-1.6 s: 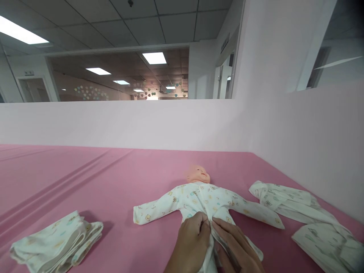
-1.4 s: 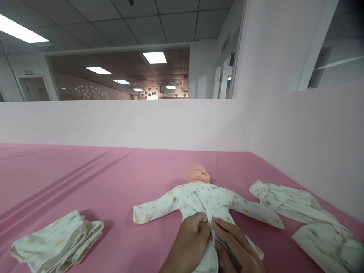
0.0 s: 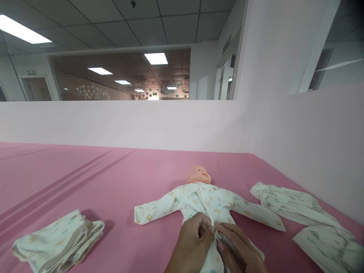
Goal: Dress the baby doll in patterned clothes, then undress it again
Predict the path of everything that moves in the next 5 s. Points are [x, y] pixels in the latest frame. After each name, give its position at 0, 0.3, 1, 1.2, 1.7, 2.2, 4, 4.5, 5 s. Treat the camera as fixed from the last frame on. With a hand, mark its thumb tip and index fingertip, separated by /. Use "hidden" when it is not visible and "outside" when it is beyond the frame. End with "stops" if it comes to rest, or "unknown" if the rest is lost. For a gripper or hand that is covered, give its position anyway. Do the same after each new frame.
white patterned baby shirt: [206, 204] [208, 203] [208, 208] [204, 199] [202, 189] [212, 210] stops
white patterned baby pants: [60, 240] [60, 240] [60, 240] [60, 240] [60, 240] [50, 248] outside hidden hidden
left hand: [214, 227]/[211, 235] [210, 235]/[208, 235] [175, 248]/[183, 246] [170, 213]/[177, 215] [172, 201]/[175, 198] [95, 241]/[97, 225] unknown
right hand: [221, 242]/[215, 227] [223, 245]/[222, 225] [240, 240]/[232, 237] [231, 204]/[226, 209] [226, 196]/[222, 194] [225, 200]/[223, 193] [242, 176]/[232, 174] unknown

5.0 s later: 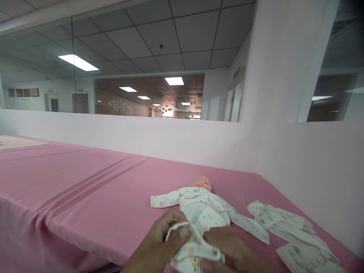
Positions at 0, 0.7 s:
white patterned baby pants: [192, 249] [197, 214]
left hand: [189, 227]/[186, 234] [168, 163]/[168, 162]
right hand: [202, 249]/[207, 266] [244, 180]/[253, 206]

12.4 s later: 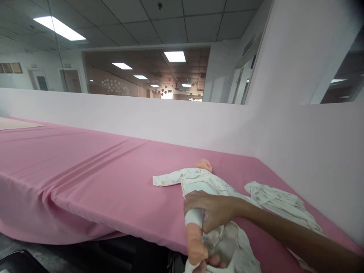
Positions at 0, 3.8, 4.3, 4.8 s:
white patterned baby pants: [229, 249] [194, 238] [192, 241] [207, 261]

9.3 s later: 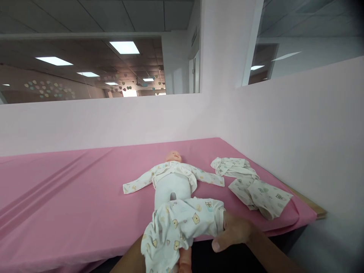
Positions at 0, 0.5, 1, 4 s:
white patterned baby pants: [177, 224] [177, 235] [181, 232] [201, 266]
right hand: [214, 247]/[199, 226] [181, 230]/[176, 226] [197, 208]/[191, 207] [207, 245]/[206, 246]

